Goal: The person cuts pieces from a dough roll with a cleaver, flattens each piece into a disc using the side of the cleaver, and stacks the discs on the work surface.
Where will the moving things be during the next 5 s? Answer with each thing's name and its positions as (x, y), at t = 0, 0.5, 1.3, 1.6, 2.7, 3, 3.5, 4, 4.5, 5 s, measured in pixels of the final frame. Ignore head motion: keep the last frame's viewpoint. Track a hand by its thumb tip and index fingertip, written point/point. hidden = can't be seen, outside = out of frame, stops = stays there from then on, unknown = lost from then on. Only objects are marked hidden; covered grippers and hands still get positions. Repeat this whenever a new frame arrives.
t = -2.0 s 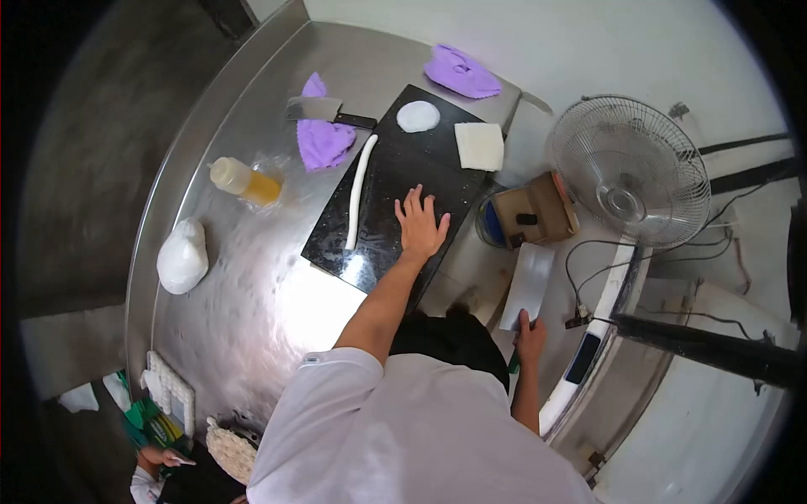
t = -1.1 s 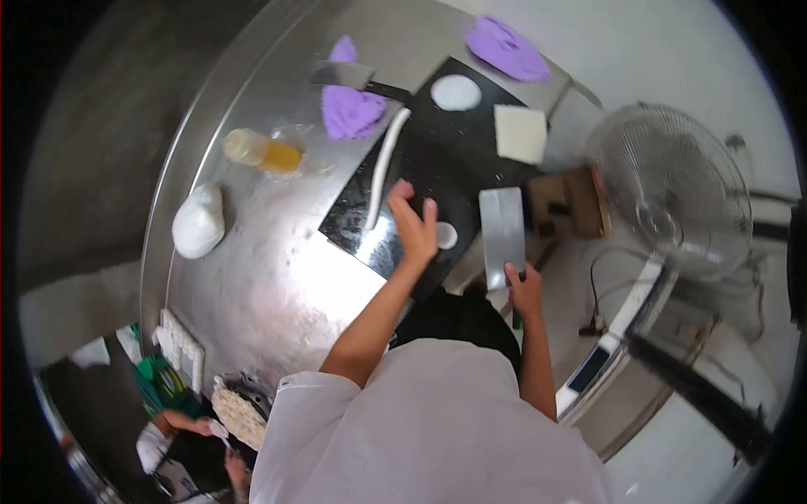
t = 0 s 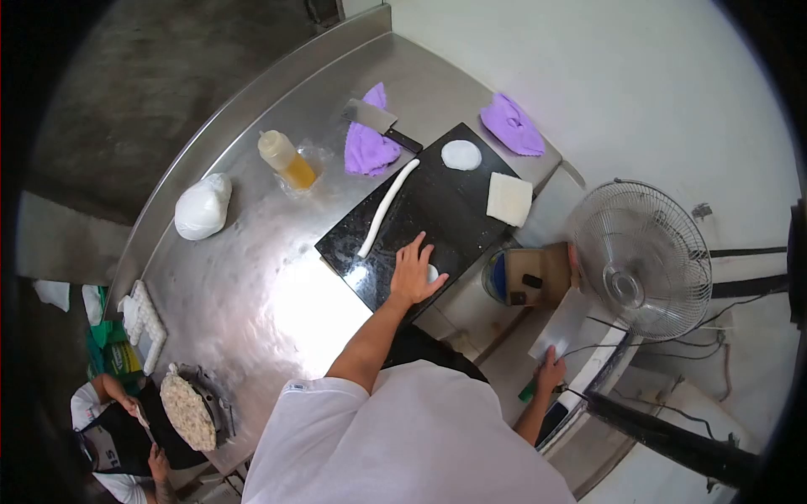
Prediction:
green-handled steel cleaver: (560, 325) (544, 329) (543, 325) (540, 325) (525, 318) (459, 285) (426, 265) (430, 265) (431, 262) (433, 258)
left hand: (444, 273)/(431, 242) (445, 273)/(432, 242) (444, 272)/(432, 242) (444, 272)/(431, 242) (407, 251)/(403, 222) (422, 230)/(410, 209) (457, 264)/(438, 222) (456, 276)/(459, 233) (455, 279)/(466, 237) (458, 278)/(472, 237)
right hand: (553, 342)/(548, 349) (537, 348)/(534, 361) (536, 344)/(533, 355) (534, 343)/(531, 354) (519, 338)/(519, 349) (466, 309)/(474, 308) (441, 300)/(460, 278) (435, 299)/(459, 283) stops

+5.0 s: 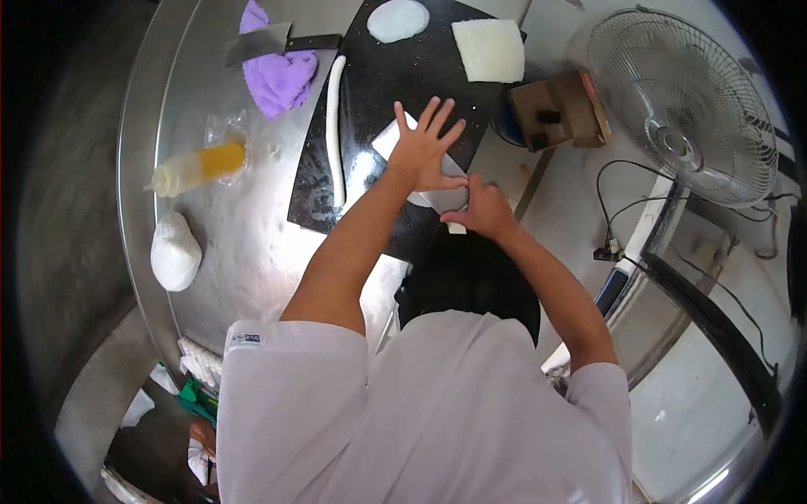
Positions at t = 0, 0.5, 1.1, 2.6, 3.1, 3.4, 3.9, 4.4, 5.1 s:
green-handled steel cleaver: (422, 165) (427, 167) (434, 153) (433, 148) (443, 151) (448, 147) (450, 143) (444, 156) (450, 135)
left hand: (463, 179)/(461, 120) (464, 184)/(468, 124) (477, 162)/(474, 101) (467, 148)/(461, 87) (478, 151)/(475, 92) (484, 147)/(478, 88) (482, 143)/(479, 83) (473, 159)/(476, 98) (482, 140)/(490, 78)
right hand: (444, 214)/(467, 179) (447, 219)/(473, 188) (462, 197)/(484, 164) (466, 192)/(478, 148) (477, 188)/(487, 140) (481, 180)/(492, 136) (485, 181)/(493, 137) (475, 198)/(484, 152) (477, 180)/(487, 139)

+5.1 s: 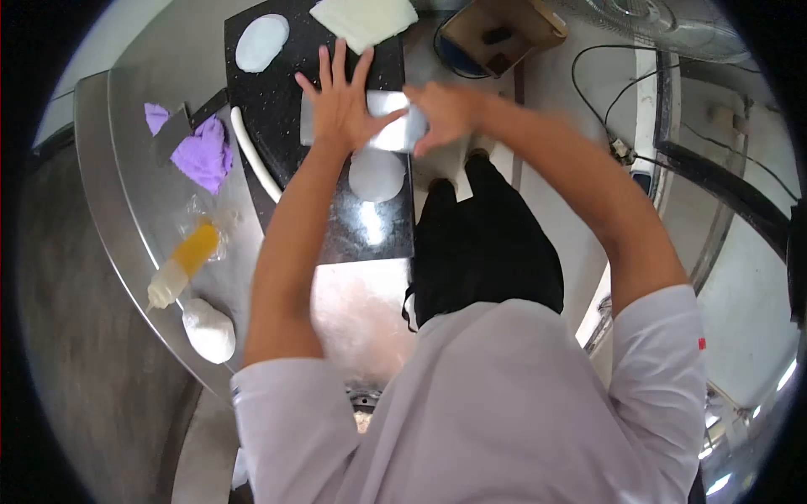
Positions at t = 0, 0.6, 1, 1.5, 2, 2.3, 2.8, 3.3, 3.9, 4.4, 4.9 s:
green-handled steel cleaver: (367, 121) (369, 142) (370, 51) (483, 163) (364, 152) (397, 217) (381, 149) (382, 105) (292, 192) (289, 219) (318, 207)
round white dough disc: (376, 175) (374, 176) (374, 175) (376, 182) (373, 190) (353, 188) (288, 24) (261, 44) stops
left hand: (404, 106)/(371, 41) (403, 139)/(402, 74) (372, 130)/(372, 81) (375, 158)/(386, 153) (360, 172)/(372, 161) (331, 193)/(333, 174) (280, 39)/(264, 31) (234, 117)/(215, 121) (308, 245)/(291, 245) (304, 234)/(291, 235) (296, 236)/(286, 240)
right hand: (421, 151)/(411, 100) (415, 180)/(422, 130) (388, 88)/(405, 67) (508, 207)/(519, 180) (400, 185)/(398, 153) (439, 240)/(443, 213) (431, 146)/(428, 121) (434, 100)/(434, 82) (329, 163)/(319, 148) (334, 197)/(315, 187) (358, 198)/(343, 174)

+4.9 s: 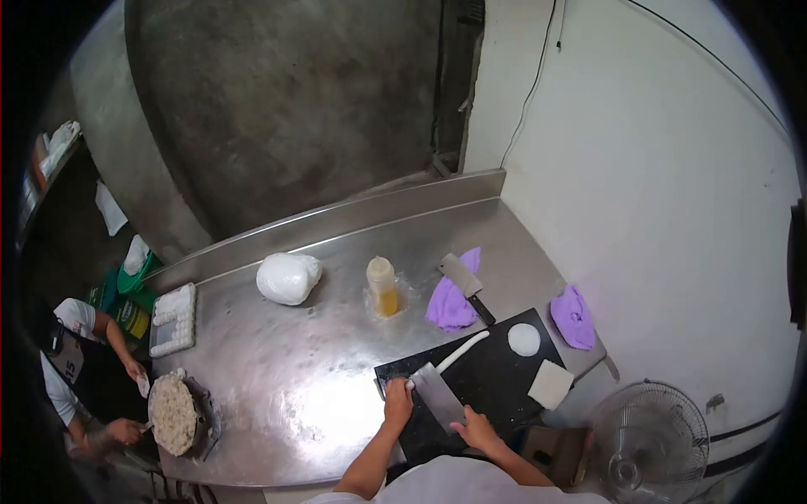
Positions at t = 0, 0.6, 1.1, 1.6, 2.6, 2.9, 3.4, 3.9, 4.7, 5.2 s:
green-handled steel cleaver: (439, 398) (512, 411) (551, 403) (559, 395) (548, 390) (555, 384) (545, 475) (525, 475) (545, 459) (527, 465)
small white dough piece: (410, 384) (410, 388) (422, 394) (433, 398) (431, 395) (431, 398) (444, 411) stops
left hand: (411, 384)/(407, 377) (411, 387)/(411, 375) (424, 390)/(424, 388) (436, 397)/(432, 394) (433, 391)/(430, 386) (432, 396)/(430, 393) (443, 409)/(444, 405) (448, 411)/(447, 401) (445, 408)/(444, 405) (447, 408)/(442, 405)
right hand: (453, 421)/(464, 409) (501, 438)/(509, 434) (533, 422)/(537, 420) (541, 414)/(545, 412) (537, 408)/(538, 407) (537, 400)/(538, 400) (520, 482)/(521, 484) (501, 486)/(502, 490) (524, 483)/(530, 480) (511, 489)/(522, 484)

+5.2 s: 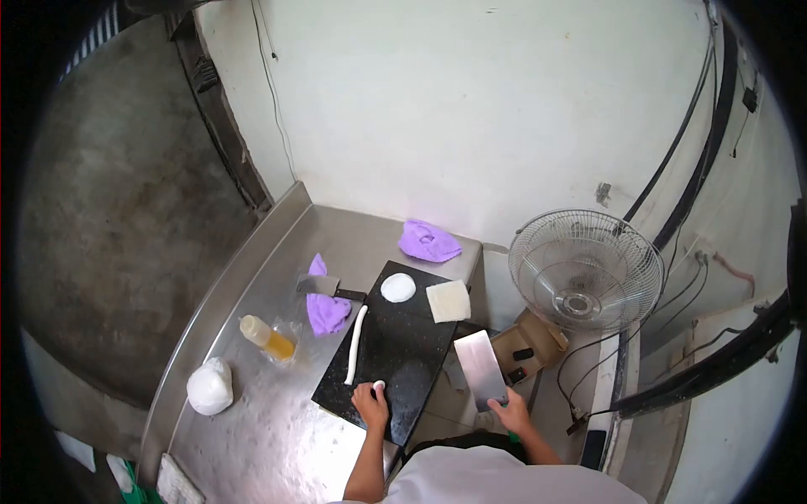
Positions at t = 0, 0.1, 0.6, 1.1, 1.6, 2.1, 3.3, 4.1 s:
green-handled steel cleaver: (482, 370) (478, 370) (477, 379) (474, 384) (467, 385) (469, 387) (465, 385) (458, 385)
right hand: (489, 398)/(496, 387) (488, 398)/(494, 386) (485, 406)/(493, 395) (483, 412)/(490, 401) (477, 412)/(484, 401) (477, 415)/(487, 406) (471, 413)/(480, 404) (465, 412)/(475, 403)

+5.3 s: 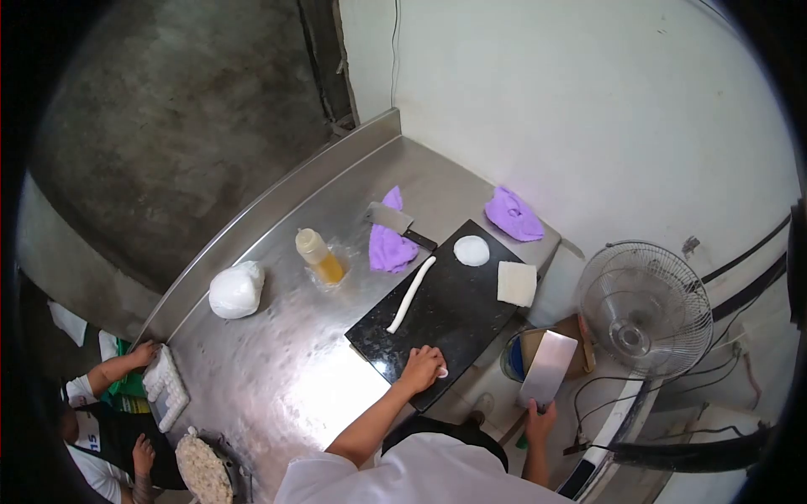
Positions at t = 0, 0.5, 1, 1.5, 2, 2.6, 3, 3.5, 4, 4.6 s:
green-handled steel cleaver: (547, 370) (541, 375) (552, 363) (551, 367) (549, 365) (547, 363) (544, 360) (545, 363) (541, 362) (542, 342)
left hand: (444, 369)/(444, 366) (440, 367)/(435, 354) (437, 368)/(434, 360) (438, 369)/(433, 361) (444, 371)/(438, 360) (444, 370)/(435, 358) (443, 370)/(437, 362) (442, 365)/(428, 349) (437, 364)/(429, 350) (464, 333)/(444, 315)
right hand: (530, 398)/(540, 392) (526, 401)/(536, 395) (533, 385)/(537, 384) (533, 387)/(538, 385) (530, 386)/(535, 382) (530, 384)/(533, 383) (527, 383)/(532, 380) (527, 386)/(531, 384) (525, 383)/(529, 381) (528, 363)/(531, 361)

